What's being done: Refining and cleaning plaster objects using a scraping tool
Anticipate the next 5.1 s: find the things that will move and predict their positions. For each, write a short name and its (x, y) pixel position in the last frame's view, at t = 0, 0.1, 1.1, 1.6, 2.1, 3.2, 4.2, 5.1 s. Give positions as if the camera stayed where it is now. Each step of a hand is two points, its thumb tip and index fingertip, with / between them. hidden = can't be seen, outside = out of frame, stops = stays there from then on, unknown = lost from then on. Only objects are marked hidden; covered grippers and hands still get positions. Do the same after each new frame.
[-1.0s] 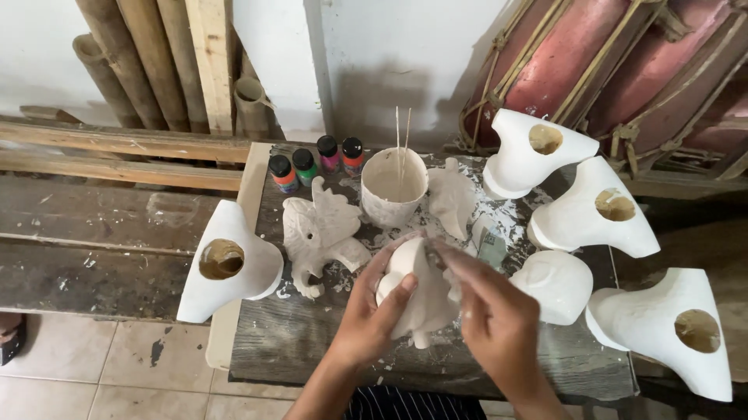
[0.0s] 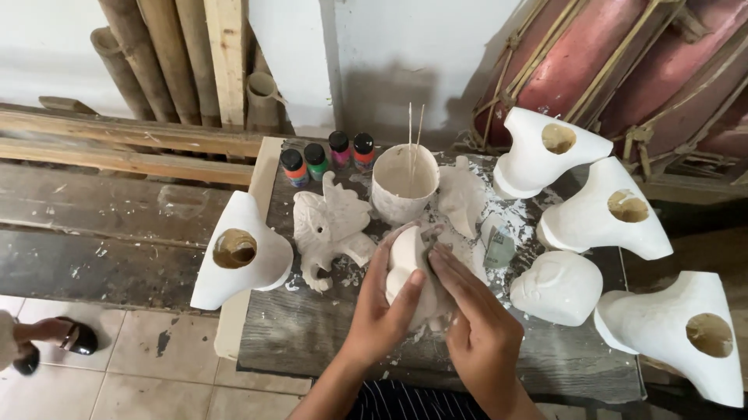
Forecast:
carved plaster puppet head with neck peg: (414, 278) (410, 275) (426, 282) (398, 267) (415, 290) (423, 280) (411, 288) (416, 262)
small dark sandpaper scraper: (432, 257) (429, 252) (446, 269) (431, 289) (432, 248) hidden (444, 300) (437, 270)
left hand: (419, 273)/(412, 229) (413, 271)/(408, 226) (444, 296)/(423, 241) (394, 259)/(394, 225) (400, 269)/(415, 239) (388, 249)/(417, 248) (407, 277)/(408, 269) (385, 226)/(412, 237)
right hand: (467, 293)/(437, 260) (463, 296)/(432, 265) (458, 278)/(452, 249) (460, 333)/(432, 309) (459, 295)/(423, 268) (470, 315)/(455, 281) (458, 316)/(432, 281) (458, 309)/(435, 279)

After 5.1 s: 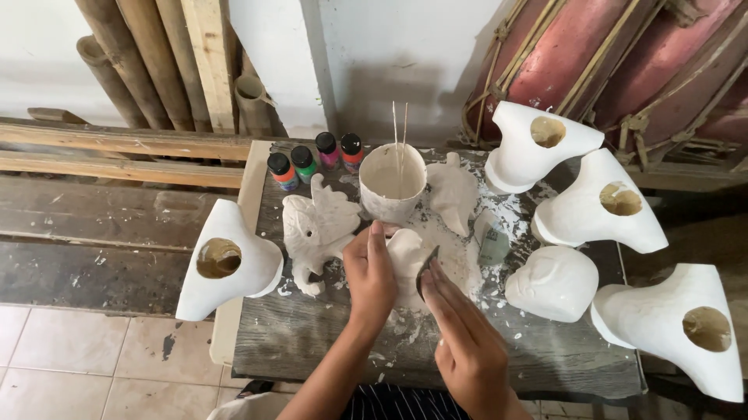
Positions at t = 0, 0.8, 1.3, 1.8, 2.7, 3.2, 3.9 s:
carved plaster puppet head with neck peg: (407, 261) (414, 276) (411, 261) (401, 271) (393, 264) (386, 256) (397, 276)
small dark sandpaper scraper: (425, 270) (440, 281) hidden hidden (427, 280) (468, 298) (433, 302)
left hand: (374, 225)/(402, 235) (374, 233)/(382, 271) (400, 246)/(407, 239) (348, 225)/(387, 237) (346, 215)/(389, 230) (337, 216)/(378, 222) (353, 244)/(391, 241)
right hand: (448, 310)/(423, 280) (471, 321)/(443, 292) (447, 340)/(420, 314) (472, 321)/(457, 292) (456, 326)/(428, 304) (484, 322)/(475, 297) (443, 318)/(426, 281)

